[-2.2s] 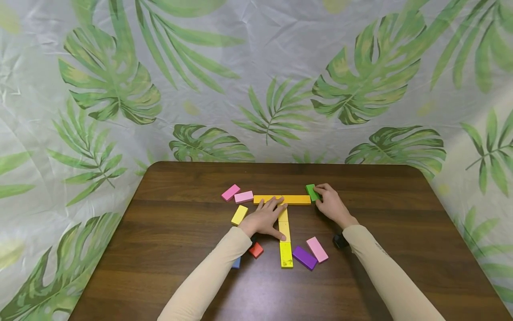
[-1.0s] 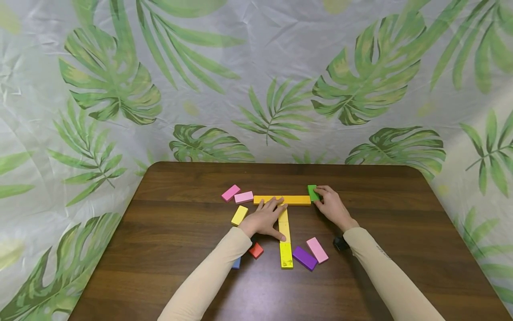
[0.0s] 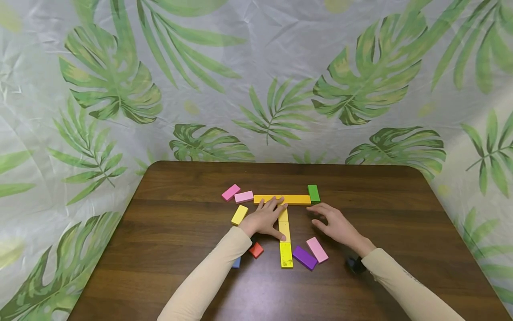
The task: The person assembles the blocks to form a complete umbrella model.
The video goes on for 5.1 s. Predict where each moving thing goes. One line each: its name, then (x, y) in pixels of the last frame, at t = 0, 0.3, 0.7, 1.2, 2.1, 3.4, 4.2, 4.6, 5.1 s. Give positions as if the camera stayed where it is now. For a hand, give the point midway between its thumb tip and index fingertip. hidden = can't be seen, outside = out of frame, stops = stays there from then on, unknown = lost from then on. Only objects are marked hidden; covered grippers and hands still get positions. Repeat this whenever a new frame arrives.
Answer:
purple block: (305, 258) (305, 258) (305, 258) (307, 250) (309, 236) (308, 211) (311, 187) (312, 182) (305, 180)
light pink block: (317, 250) (317, 250) (317, 250) (319, 247) hidden (326, 239) stops
right hand: (312, 214) (306, 230) (303, 240) (307, 233) (305, 235) (306, 209) (309, 185) (309, 180) (304, 178)

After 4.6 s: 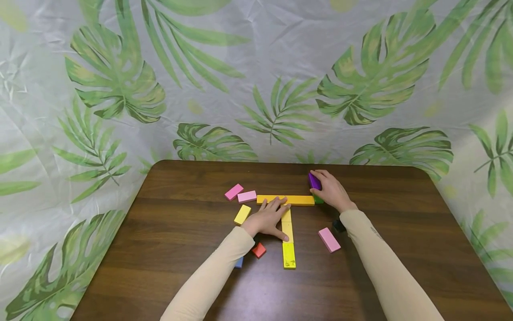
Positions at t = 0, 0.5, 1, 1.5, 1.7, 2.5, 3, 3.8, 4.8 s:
purple block: (315, 182) (308, 180) (303, 183) (302, 185) (303, 185) (303, 184) (302, 181) (306, 176) (308, 176)
right hand: (313, 180) (307, 178) (302, 182) (301, 184) (302, 184) (307, 187) (307, 186) (310, 185) (312, 185)

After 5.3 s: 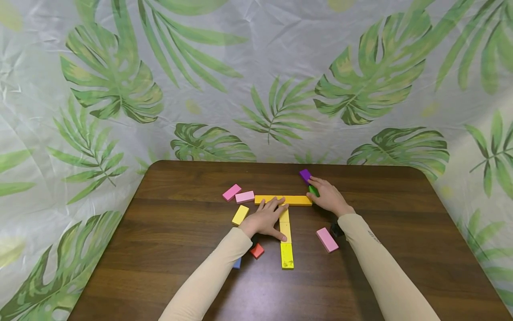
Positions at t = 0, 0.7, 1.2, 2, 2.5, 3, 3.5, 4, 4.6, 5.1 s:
light pink block: (327, 240) (327, 240) (327, 240) (327, 240) (327, 240) (325, 237) (320, 233) (317, 229) (314, 222) (305, 200)

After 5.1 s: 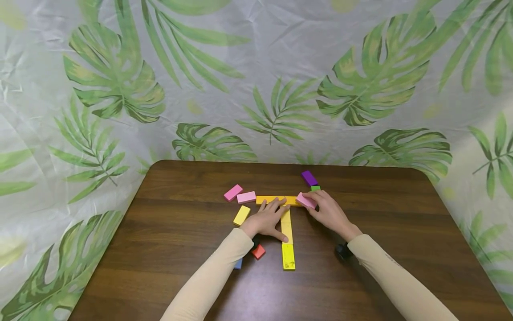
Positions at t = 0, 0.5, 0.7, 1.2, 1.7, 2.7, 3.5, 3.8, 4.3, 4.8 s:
light pink block: (306, 201) (299, 190) (297, 188) (293, 188) (293, 188) (293, 182) (289, 175) (291, 172) stops
right hand: (308, 201) (302, 189) (300, 188) (297, 189) (299, 189) (304, 190) (299, 182) (299, 179) (299, 177) (303, 177)

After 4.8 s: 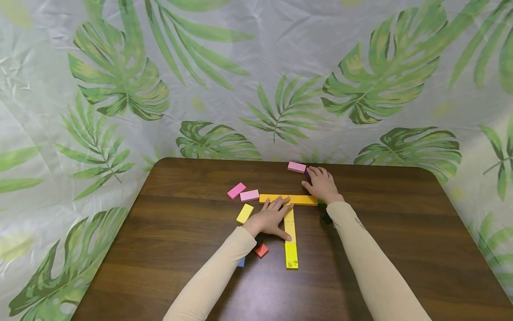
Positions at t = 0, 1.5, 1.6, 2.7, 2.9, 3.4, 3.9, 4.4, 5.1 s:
right hand: (307, 175) (303, 177) (306, 176) (309, 178) (309, 181) (306, 191) (297, 204) (291, 212) (290, 213)

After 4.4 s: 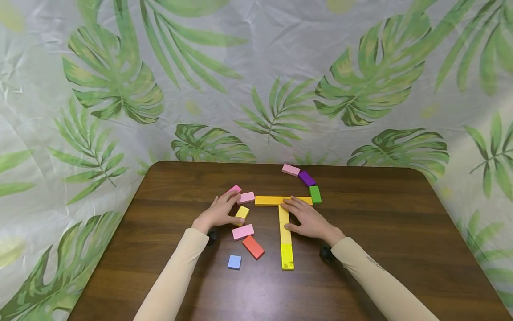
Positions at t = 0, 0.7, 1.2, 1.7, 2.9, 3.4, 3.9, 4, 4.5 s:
bright pink block: (234, 190) (236, 189) (243, 185) (256, 180) (268, 171) (269, 170) stops
left hand: (246, 207) (242, 203) (249, 197) (263, 192) (275, 183) (280, 182) (282, 182) unknown

